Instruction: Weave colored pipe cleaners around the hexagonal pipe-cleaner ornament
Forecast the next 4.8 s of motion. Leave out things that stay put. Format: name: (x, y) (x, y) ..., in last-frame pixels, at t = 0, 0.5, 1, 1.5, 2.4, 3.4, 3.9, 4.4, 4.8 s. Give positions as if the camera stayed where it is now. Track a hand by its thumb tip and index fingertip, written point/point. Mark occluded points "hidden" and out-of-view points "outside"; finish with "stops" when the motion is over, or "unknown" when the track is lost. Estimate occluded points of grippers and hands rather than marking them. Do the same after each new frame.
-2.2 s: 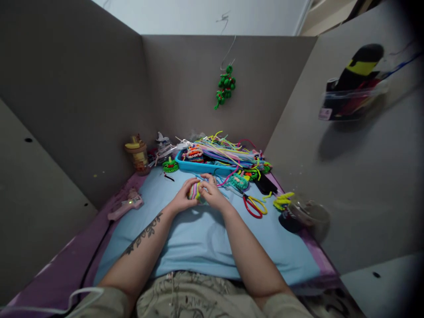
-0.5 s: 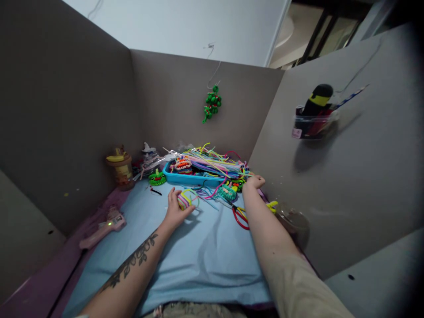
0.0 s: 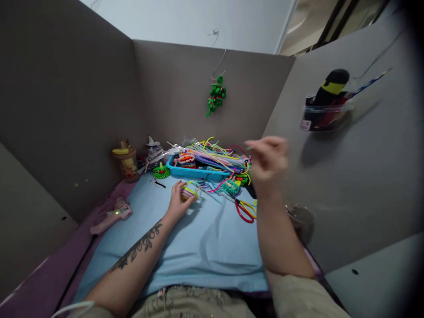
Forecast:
left hand: (194, 198)/(187, 185) (193, 195)/(193, 193) (192, 197)/(194, 196) (192, 198)/(193, 195) (194, 199)/(197, 196) (192, 195)/(193, 196) (192, 195)/(193, 196) (192, 199)/(197, 194) (194, 198)/(196, 193)
right hand: (272, 146)/(265, 141) (198, 191)/(192, 190) (196, 196)/(191, 197) (197, 195)/(194, 197) (199, 195)/(195, 198) (194, 200)/(193, 199) (198, 196)/(195, 199) (201, 193)/(198, 196) (200, 191)/(198, 194)

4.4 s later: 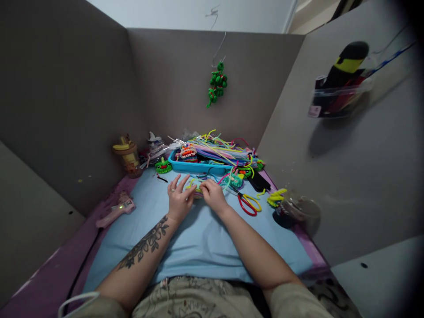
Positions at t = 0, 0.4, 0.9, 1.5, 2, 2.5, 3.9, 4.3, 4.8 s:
multicolored hexagonal pipe-cleaner ornament: (195, 190) (195, 190) (191, 188) (191, 189) (192, 192) (192, 189) (199, 197) (198, 196) (196, 195)
long mint-green pipe cleaner: (225, 186) (225, 186) (224, 185) (226, 181) (227, 179) (225, 179) stops
left hand: (194, 192)/(198, 188) (195, 191)/(197, 186) (195, 192)/(192, 189) (194, 196)/(192, 192) (193, 196)/(193, 191) (197, 196)/(187, 174) (198, 193)/(199, 194) (196, 192)/(197, 194) (192, 190)/(194, 188)

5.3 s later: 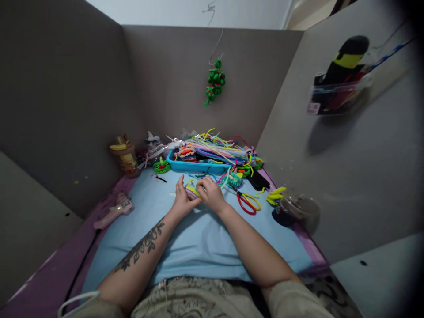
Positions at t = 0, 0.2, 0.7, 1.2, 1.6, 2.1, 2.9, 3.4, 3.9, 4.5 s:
multicolored hexagonal pipe-cleaner ornament: (193, 190) (189, 187) (184, 181) (181, 178) (183, 184) (188, 187) (191, 189) (190, 189) (194, 195) (190, 187)
long mint-green pipe cleaner: (223, 181) (223, 181) (221, 183) (218, 182) (219, 182) (221, 180) (222, 180) (221, 179) (211, 180) (205, 167)
left hand: (201, 199)/(184, 176) (199, 195)/(181, 176) (195, 189)/(171, 173) (195, 190)/(167, 173) (192, 189)/(175, 174) (194, 195)/(187, 176) (197, 198)/(191, 178) (195, 197)/(190, 178) (199, 206)/(198, 185) (196, 196)/(188, 178)

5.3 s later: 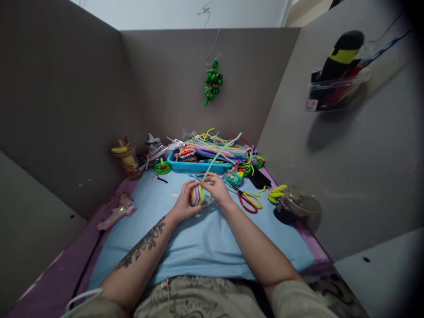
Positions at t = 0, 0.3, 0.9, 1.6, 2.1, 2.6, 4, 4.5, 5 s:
long mint-green pipe cleaner: (219, 153) (211, 155) (209, 153) (213, 156) (205, 162) (215, 158) (219, 169) (218, 169) (207, 162)
left hand: (203, 206)/(200, 184) (202, 205)/(198, 184) (204, 200)/(195, 179) (198, 197)/(194, 181) (198, 196)/(193, 181) (197, 202)/(198, 184) (199, 203)/(197, 184) stops
right hand: (200, 182)/(202, 183) (200, 183)/(202, 187) (198, 184)/(199, 187) (199, 183)/(198, 184) (198, 188)/(192, 187) (200, 192)/(198, 195) (200, 192)/(196, 191) (198, 190)/(195, 189) (200, 197)/(196, 192)

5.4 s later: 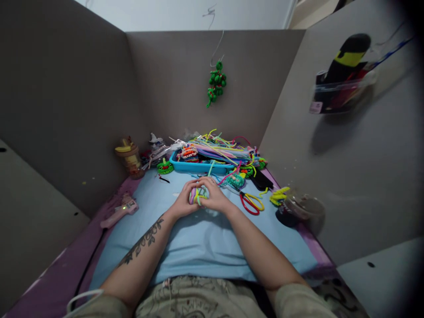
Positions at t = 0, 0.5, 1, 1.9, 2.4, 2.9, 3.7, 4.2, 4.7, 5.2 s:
multicolored hexagonal pipe-cleaner ornament: (198, 195) (187, 186) (190, 189) (198, 193) (202, 197) (202, 197) (199, 192) (199, 196) (200, 192) (204, 187)
long mint-green pipe cleaner: (211, 167) (217, 199) (199, 212) (209, 193) (218, 178) (225, 184) (219, 197) (224, 191) (227, 184) (234, 186)
left hand: (201, 205)/(201, 186) (191, 192)/(185, 177) (197, 195)/(190, 179) (198, 203)/(198, 182) (201, 208)/(202, 185) (204, 207)/(202, 183) (192, 193)/(196, 187) (192, 192)/(196, 189) (196, 194)/(195, 183) (195, 193)/(194, 191)
right hand: (198, 199)/(196, 188) (232, 173)/(221, 171) (205, 184)/(203, 180) (197, 195)/(200, 196) (206, 183)/(207, 185) (202, 186)/(206, 190) (202, 184)/(201, 186) (202, 184)/(202, 191) (207, 181)/(207, 187) (214, 176)/(215, 180)

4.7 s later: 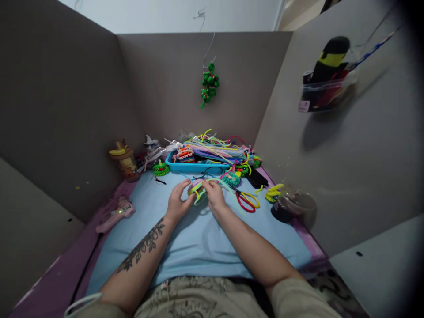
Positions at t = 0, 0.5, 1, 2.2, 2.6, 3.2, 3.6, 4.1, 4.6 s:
long mint-green pipe cleaner: (223, 184) (230, 185) (224, 185) (224, 196) (222, 197) (223, 197) (220, 198) (217, 206) (216, 208)
left hand: (193, 194)/(191, 184) (192, 194)/(191, 191) (190, 194)/(191, 192) (200, 197)/(201, 198) (199, 196)/(200, 198) (200, 196)/(198, 197) (200, 196)/(198, 204) (196, 196)/(188, 177) (197, 201)/(194, 179)
right hand: (204, 181)/(204, 187) (211, 176)/(212, 180) (204, 180)/(206, 183) (207, 180)/(206, 183) (205, 181)/(204, 184) (207, 179)/(206, 182) (204, 182)/(205, 181) (200, 190)/(199, 190) (197, 195)/(195, 197)

